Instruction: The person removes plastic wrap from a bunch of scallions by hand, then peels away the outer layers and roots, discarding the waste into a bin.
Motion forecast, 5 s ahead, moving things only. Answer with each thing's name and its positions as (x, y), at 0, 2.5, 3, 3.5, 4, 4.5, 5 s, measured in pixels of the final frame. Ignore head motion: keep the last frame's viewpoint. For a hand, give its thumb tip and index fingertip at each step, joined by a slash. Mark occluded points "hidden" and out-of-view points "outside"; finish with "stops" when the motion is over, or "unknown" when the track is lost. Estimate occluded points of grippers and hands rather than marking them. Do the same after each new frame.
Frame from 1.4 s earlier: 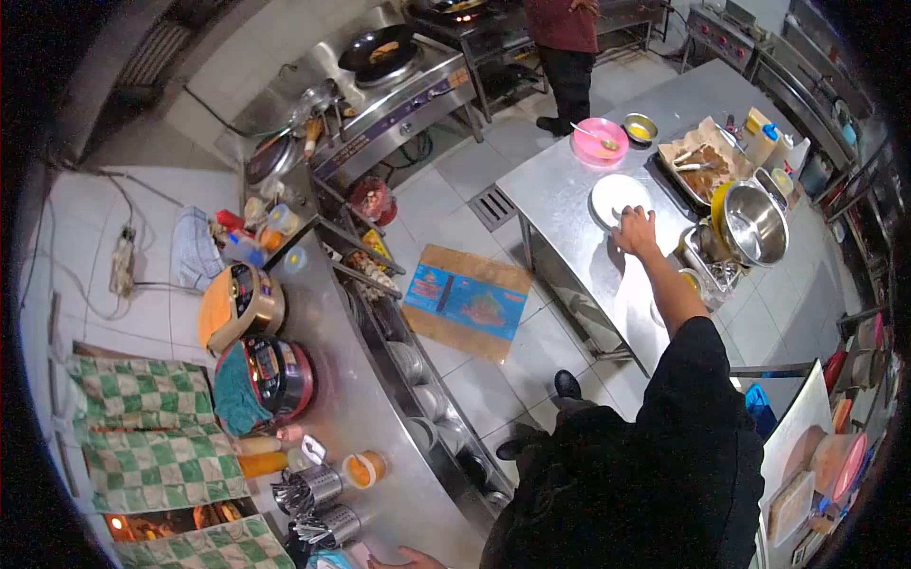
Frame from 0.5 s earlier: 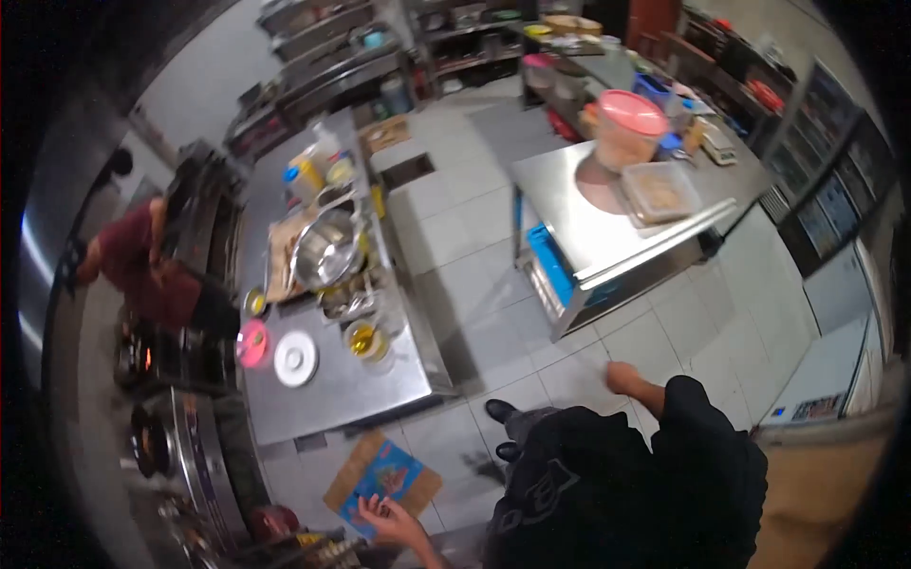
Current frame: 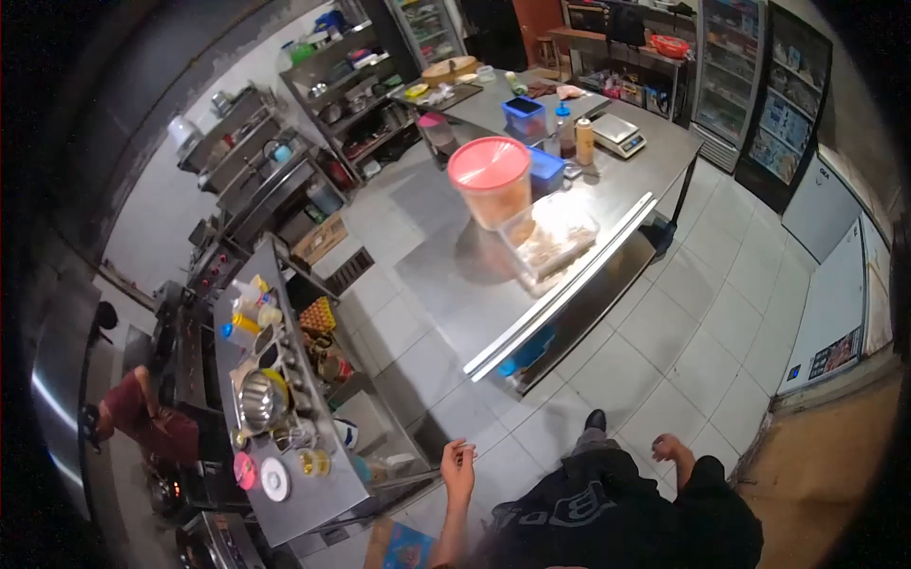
left hand: (468, 442)/(461, 434) (687, 126)/(682, 129) (670, 145)/(673, 153) (586, 85)/(585, 90) (530, 78)/(530, 80) (489, 67)/(487, 70) (509, 95)/(517, 99)
right hand: (652, 445)/(653, 446) (752, 172)/(753, 176) (684, 91)/(685, 92) (643, 100)/(644, 101) (549, 76)/(551, 78) (495, 60)/(493, 63) (471, 57)/(468, 60)

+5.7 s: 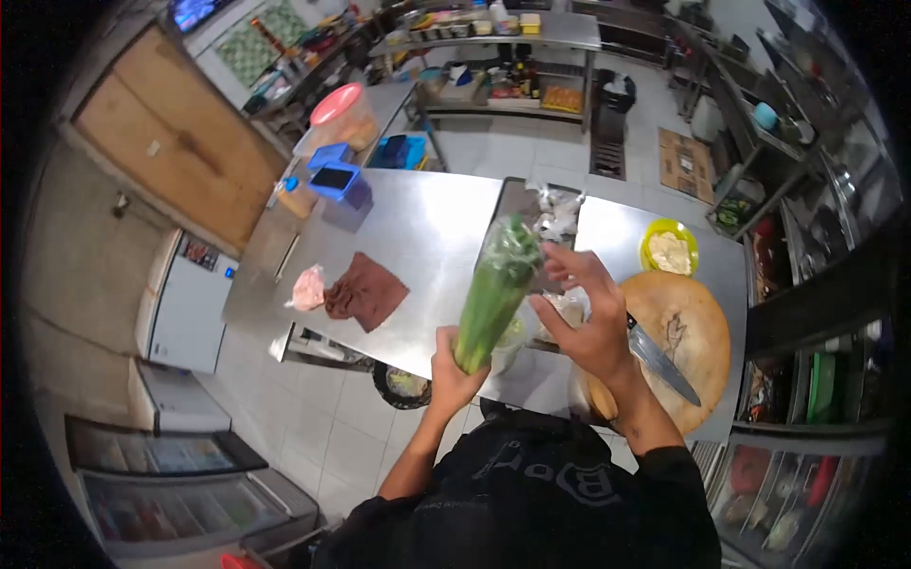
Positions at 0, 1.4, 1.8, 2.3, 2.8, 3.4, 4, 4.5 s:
bunch of scallions: (492, 302) (518, 321) (512, 326) (503, 335) (521, 324) (458, 246) (412, 272) (404, 287)
clear plastic wrap: (498, 284) (532, 311) (525, 322) (519, 332) (530, 319) (455, 238) (412, 272) (404, 287)
left hand: (487, 352)/(462, 329) (480, 356)/(476, 329) (459, 347)/(464, 325) (445, 343)/(450, 322) (481, 349)/(476, 320) (453, 292)/(489, 267) (429, 267)/(451, 261) (418, 271)/(443, 269)
right hand: (542, 286)/(548, 254) (611, 286)/(614, 283) (593, 304)/(602, 301) (599, 300)/(601, 297) (584, 296)/(588, 278) (496, 367)/(496, 341) (502, 373)/(502, 356) (511, 359)/(515, 354)

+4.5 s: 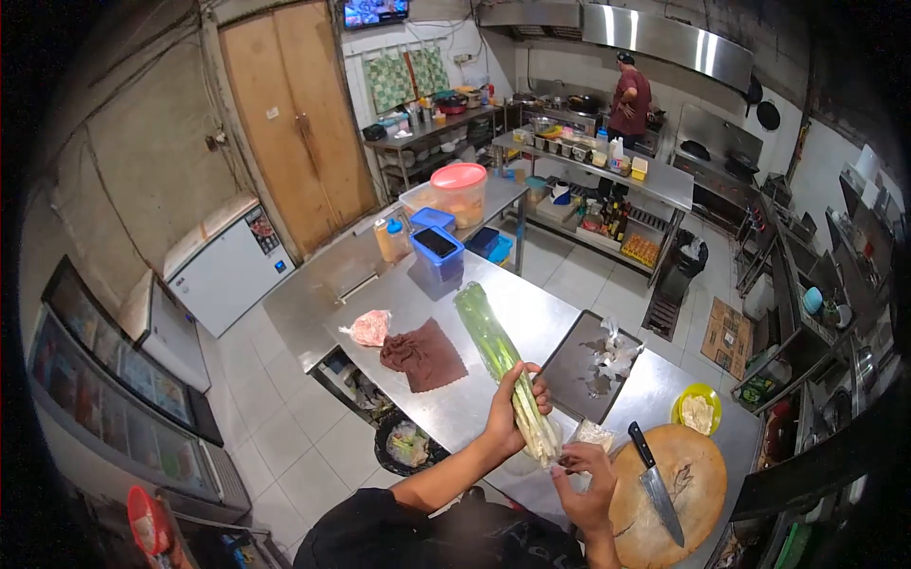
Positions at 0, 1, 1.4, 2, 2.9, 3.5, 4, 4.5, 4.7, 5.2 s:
bunch of scallions: (507, 370) (504, 366) (516, 379) (506, 373) (483, 372) (501, 385) (495, 427) (500, 439) (489, 455) (505, 470)
clear plastic wrap: (507, 370) (504, 366) (516, 379) (503, 372) (483, 372) (501, 385) (495, 427) (495, 437) (485, 453) (498, 474)
left hand: (520, 361)/(537, 368) (519, 368)/(540, 363) (497, 363)/(544, 356) (494, 360)/(533, 349) (500, 374)/(521, 369) (472, 386)/(541, 371) (496, 410)/(537, 416) (501, 414)/(554, 434) (509, 423)/(555, 443) (518, 457)/(541, 454)
right hand: (569, 457)/(575, 453) (567, 452)/(574, 440) (583, 450)/(587, 442) (564, 468)/(567, 467) (555, 461)/(558, 455) (584, 451)/(584, 447) (565, 463)/(571, 456) (570, 462)/(570, 459) (566, 468)/(565, 466) (525, 485)/(525, 479)

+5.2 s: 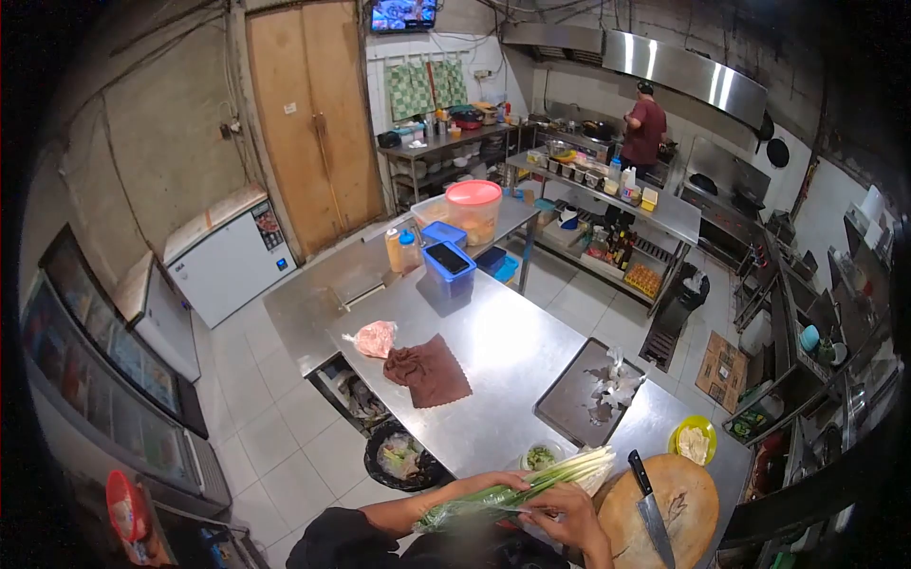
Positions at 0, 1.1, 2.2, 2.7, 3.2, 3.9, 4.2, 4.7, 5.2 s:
bunch of scallions: (512, 492) (521, 460) (529, 479) (526, 479) (516, 468) (506, 445) (516, 455) (521, 460) (526, 460)
clear plastic wrap: (505, 496) (531, 465) (544, 494) (545, 500) (557, 466) (539, 479) (537, 481) (545, 492) (554, 504)
left hand: (525, 480)/(546, 478) (535, 437)/(553, 425) (551, 486)/(561, 456) (541, 484)/(556, 465) (518, 474)/(540, 458) (519, 421)/(538, 418) (527, 431)/(547, 424) (529, 437)/(549, 431) (520, 437)/(533, 434)
right hand: (534, 508)/(534, 502) (536, 502)/(537, 484) (590, 446)/(582, 460) (603, 441)/(602, 451) (605, 449)/(598, 454) (551, 480)/(552, 473) (554, 451)/(560, 437) (545, 431)/(554, 417) (563, 424)/(557, 423)

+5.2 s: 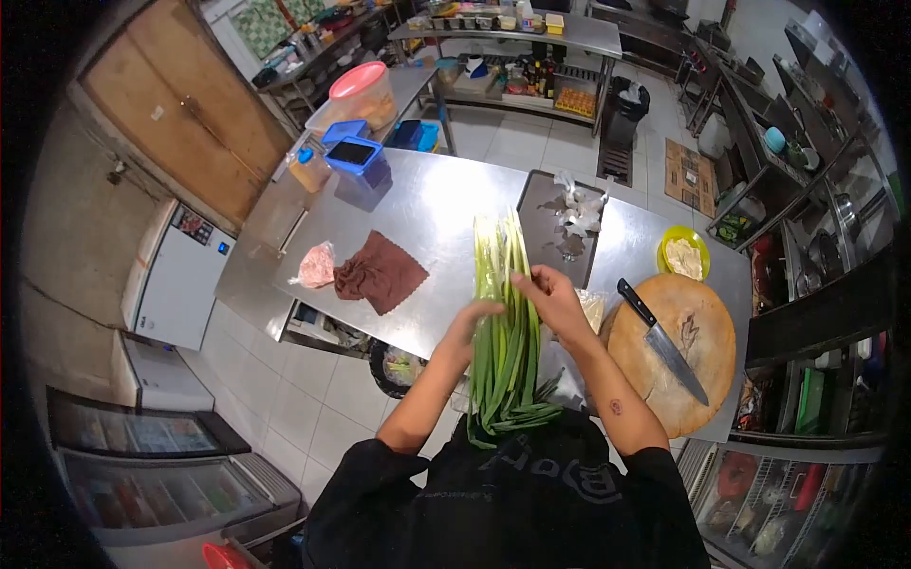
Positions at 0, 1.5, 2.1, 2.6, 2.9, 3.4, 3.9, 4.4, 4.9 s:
bunch of scallions: (504, 330) (513, 330) (512, 331) (501, 329) (510, 330) (435, 318) (444, 316) (515, 334) (505, 335)
small handful of scallions: hidden hidden hidden (544, 313) (547, 326) (667, 300) (673, 358) stops
clear plastic wrap: (555, 367) hidden (570, 373) (569, 378) (544, 373) (507, 365) (493, 346) (555, 338) (570, 334)
left hand: (489, 306)/(503, 296) (505, 290)/(518, 290) (502, 289)/(519, 287) (510, 287)/(524, 280) (524, 295)/(528, 289) (438, 283)/(436, 278) (460, 314)/(463, 298) (507, 368)/(521, 357) (514, 357)/(526, 348)
right hand: (525, 277)/(519, 277) (531, 274)/(528, 280) (528, 276)/(526, 278) (546, 271)/(532, 273) (535, 278)/(542, 275) (704, 258)/(693, 260) (707, 311)/(725, 315) (562, 290)/(536, 268) (619, 268)/(607, 279)

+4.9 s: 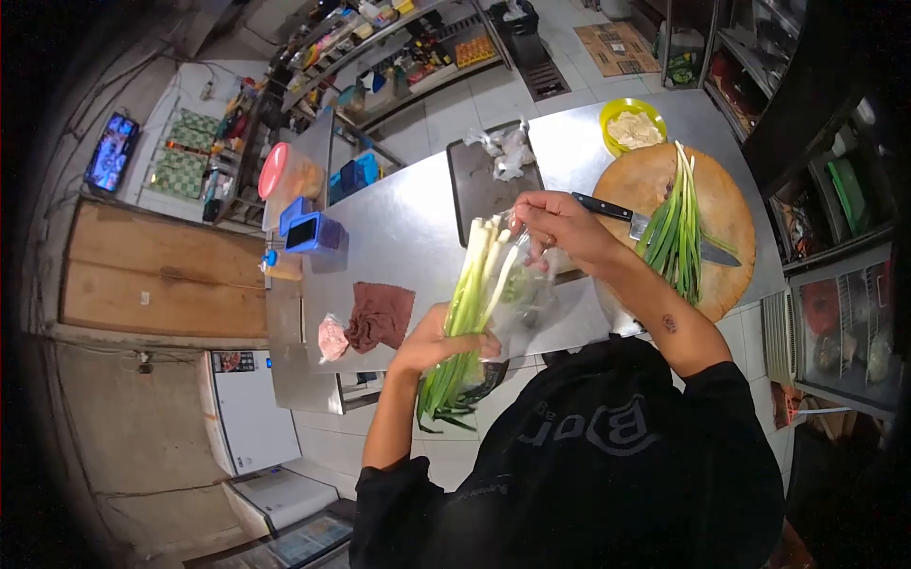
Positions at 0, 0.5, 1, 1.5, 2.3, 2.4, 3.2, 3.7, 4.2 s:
bunch of scallions: (463, 324) (457, 305) (477, 310) (413, 286) (405, 315) (405, 325) (410, 345) (442, 334) (449, 326)
clear plastic wrap: (515, 292) (502, 290) (496, 302) (434, 285) (381, 315) (380, 322) (387, 331) (442, 321) (448, 320)
left hand: (481, 339)/(491, 324) (470, 309)/(463, 292) (497, 321)/(489, 300) (422, 264)/(421, 258) (373, 318)/(366, 302) (381, 324)/(373, 319) (390, 347)/(382, 304) (423, 309)/(438, 294) (445, 327)/(463, 316)
right hand: (520, 203)/(517, 220) (510, 228)/(517, 242) (501, 224)/(497, 209) (514, 233)/(510, 234) (450, 268)/(449, 276) (458, 274)/(464, 279) (455, 320)/(452, 312) (463, 362)/(450, 323) (463, 341)/(456, 322)

